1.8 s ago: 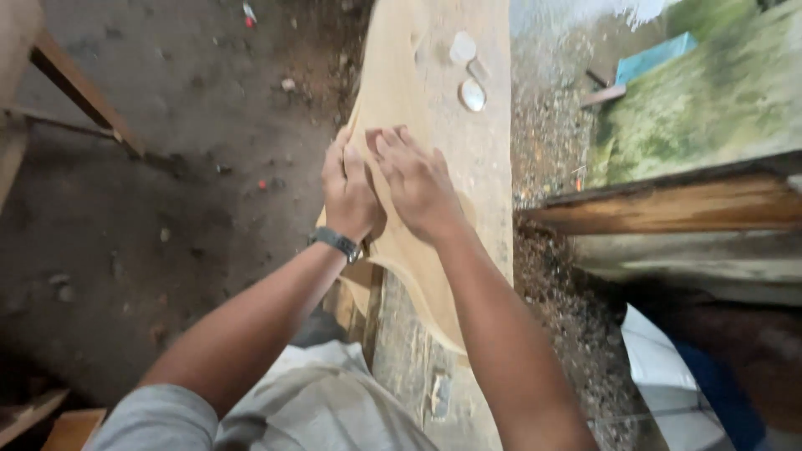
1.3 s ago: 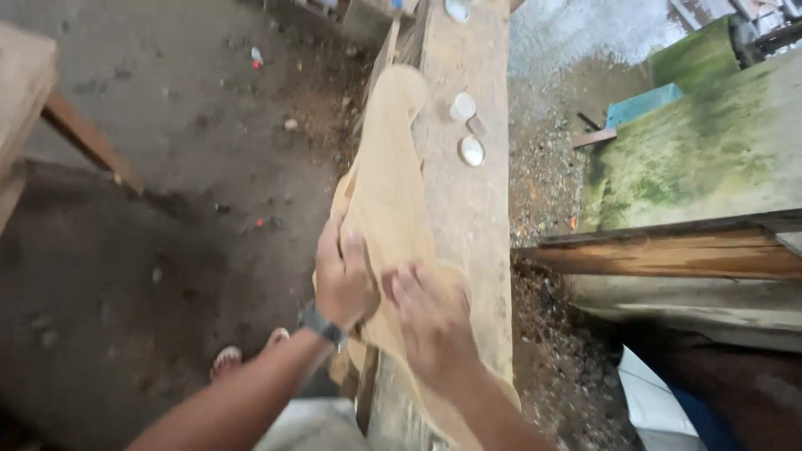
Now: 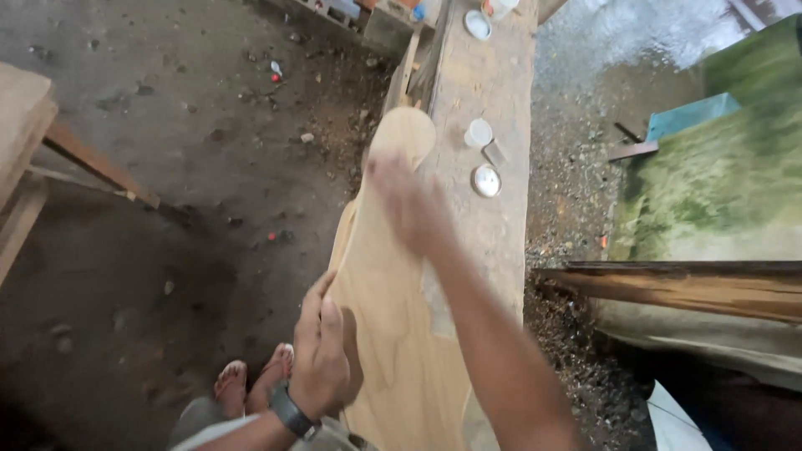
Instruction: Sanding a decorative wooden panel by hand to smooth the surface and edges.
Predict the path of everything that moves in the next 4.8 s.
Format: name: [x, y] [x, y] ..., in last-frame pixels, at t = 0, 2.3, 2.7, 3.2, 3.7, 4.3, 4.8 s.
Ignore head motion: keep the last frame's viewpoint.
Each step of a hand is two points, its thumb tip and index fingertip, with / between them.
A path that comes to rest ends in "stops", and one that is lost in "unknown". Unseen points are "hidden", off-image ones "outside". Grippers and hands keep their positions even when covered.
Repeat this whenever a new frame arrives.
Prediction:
carved wooden panel assembly: [391, 326] [408, 286] [375, 274] [315, 191] [280, 182] [326, 231] [365, 254]
reddish sandpaper square: [375, 168] hidden hidden [465, 373] stops
left hand: [325, 301]/[332, 272] [334, 352]/[357, 330] [323, 324]/[338, 301] [280, 143]/[287, 170] outside/[369, 13] [261, 94]/[292, 106] [294, 213]/[309, 222]
right hand: [388, 187]/[376, 160] [479, 373]/[478, 383] [448, 360]/[463, 367] outside [284, 395]/[292, 369] [447, 319]/[416, 318] [414, 227]/[392, 271]

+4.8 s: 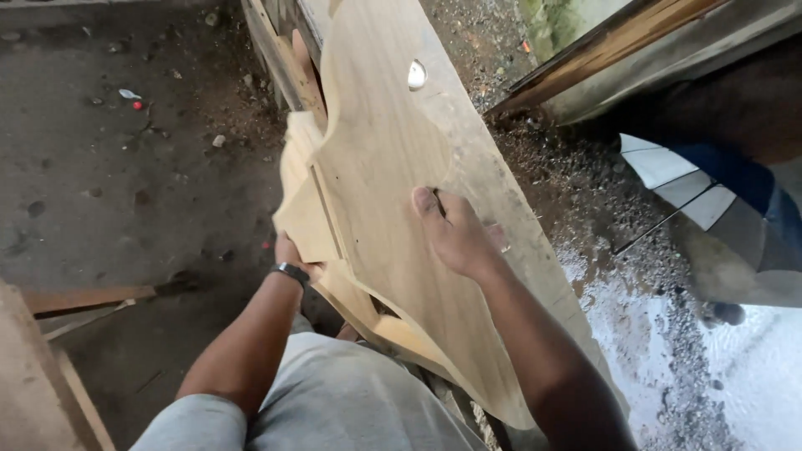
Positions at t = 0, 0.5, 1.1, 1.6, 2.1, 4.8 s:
carved wooden panel assembly: [382, 219] [407, 205] [446, 204] [438, 193] [441, 194] hidden
dark folded sandpaper: hidden hidden hidden [546, 330] [522, 357] hidden
left hand: [294, 225]/[310, 222] [342, 233]/[352, 239] [439, 160]/[420, 141] [426, 143]/[416, 161] [432, 148]/[430, 149] unknown
right hand: [422, 183]/[426, 223] [444, 195]/[447, 226] [495, 213]/[492, 228] [523, 323]/[540, 316] [522, 346]/[523, 361] [398, 311]/[368, 320]

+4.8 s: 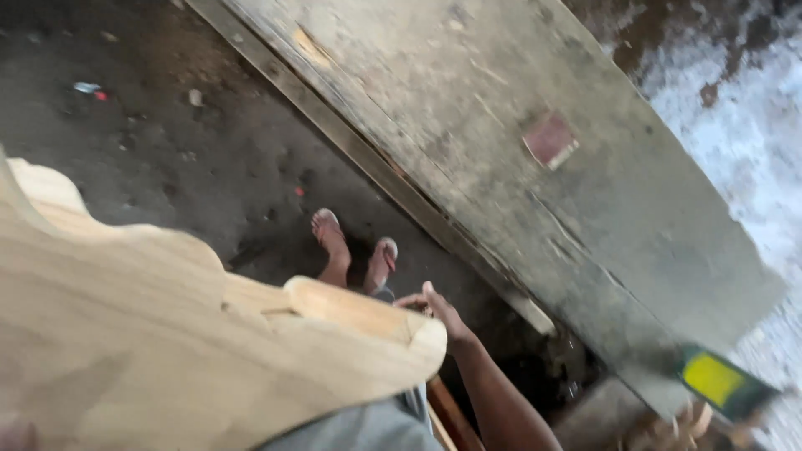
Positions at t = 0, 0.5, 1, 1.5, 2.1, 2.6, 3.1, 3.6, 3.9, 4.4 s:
carved wooden panel assembly: hidden [152, 241] [353, 187] [375, 155] [349, 144] [389, 127] [365, 134] [381, 136] [377, 127] [376, 121]
dark folded sandpaper: hidden hidden hidden hidden [335, 203] [302, 82] [264, 172] [317, 220] [274, 98] [276, 112]
right hand: [424, 282]/[394, 298] [572, 386]/[530, 362] [652, 354]/[621, 350] [621, 344]/[597, 350] [331, 229]/[311, 211] [262, 220]/[251, 111] [226, 301]/[229, 185] [270, 342]/[282, 228] [235, 230]/[241, 119] [240, 231]/[224, 138]

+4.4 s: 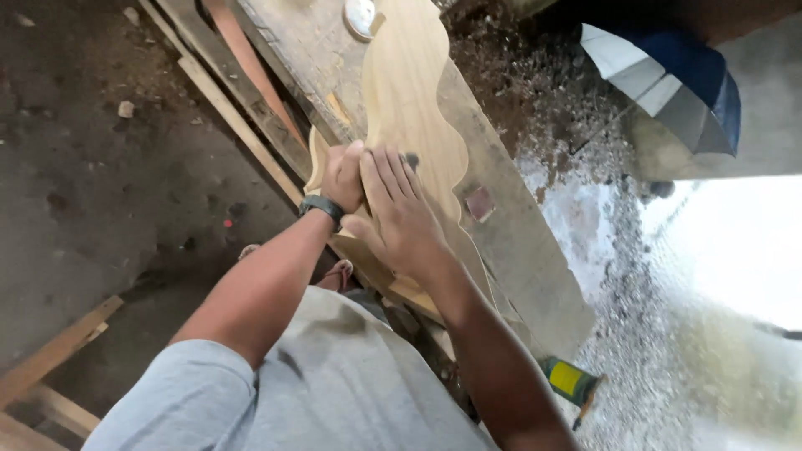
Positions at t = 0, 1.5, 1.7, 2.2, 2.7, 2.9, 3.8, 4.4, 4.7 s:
carved wooden panel assembly: [411, 175] [408, 173] [405, 178] [417, 173] [430, 203] [431, 222] [460, 234] [459, 236] [454, 224]
dark folded sandpaper: [409, 162] [418, 145] [439, 251] [391, 161] [409, 162] [422, 192] [426, 170] [428, 154] [482, 236]
left hand: [358, 147]/[369, 177] [352, 145]/[365, 171] [356, 143]/[355, 173] [387, 168]/[390, 137] [467, 220]/[429, 157] [477, 262]/[443, 196] [434, 183]/[456, 167] [420, 187]/[428, 157] [443, 250]/[483, 230]
right hand: [355, 230]/[367, 170] [349, 220]/[377, 151] [382, 327]/[399, 248] [390, 205]/[399, 157] [478, 350]/[503, 300] [480, 357]/[498, 300] [492, 363]/[508, 299] [493, 358]/[505, 296] [490, 353]/[505, 296]

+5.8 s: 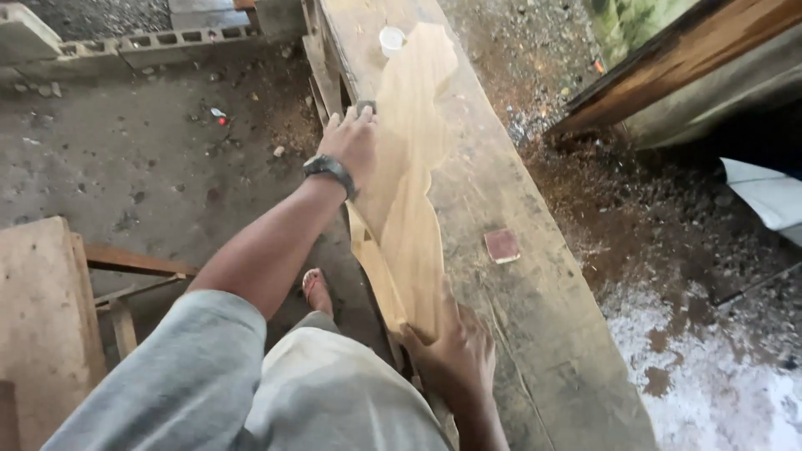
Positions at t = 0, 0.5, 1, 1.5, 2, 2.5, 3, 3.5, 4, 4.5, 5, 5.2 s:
dark folded sandpaper: [365, 109] [374, 123] [410, 145] [424, 187] [422, 219] [429, 254] [421, 269] [415, 255] [401, 224] [382, 192] [374, 157] [391, 198]
left hand: [354, 150]/[376, 114] [369, 166]/[381, 149] [414, 185]/[421, 159] [410, 226]/[429, 185] [400, 244]/[427, 220] [402, 286]/[439, 259] [393, 311]/[432, 276] [396, 291]/[424, 260] [372, 262]/[411, 230] [372, 281]/[391, 202] [360, 205]/[382, 180] [387, 241]/[405, 210]

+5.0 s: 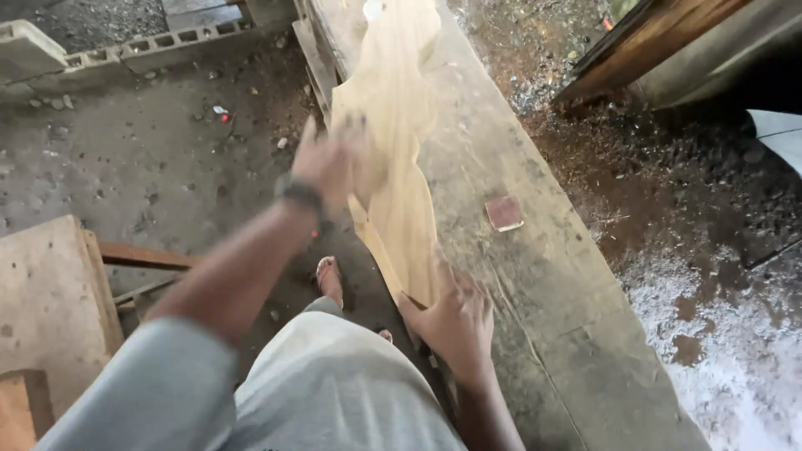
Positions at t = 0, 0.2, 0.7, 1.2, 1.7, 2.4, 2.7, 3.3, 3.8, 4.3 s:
carved wooden panel assembly: [381, 135] [380, 134] [381, 133] [381, 132] [381, 130] [381, 132] [377, 134] [381, 137] [382, 124] [383, 119]
dark folded sandpaper: [355, 124] [375, 164] [369, 181] [394, 201] [409, 204] [404, 109] [405, 184] [407, 123] [408, 116] [407, 169]
left hand: [346, 175]/[365, 147] [375, 209]/[390, 175] [363, 211]/[380, 181] [369, 239]/[401, 199] [370, 246]/[419, 211] [410, 150]/[417, 128] [376, 227]/[416, 188] [406, 163]/[417, 133] [412, 164]/[422, 140] [394, 216]/[418, 169]
right hand: [402, 297]/[435, 245] [404, 297]/[436, 245] [402, 299]/[437, 246] [405, 296]/[436, 245] [405, 298]/[436, 245] [401, 294]/[437, 244] [402, 296]/[432, 246] [404, 299]/[437, 246] [405, 291]/[435, 250] [398, 282]/[437, 236]

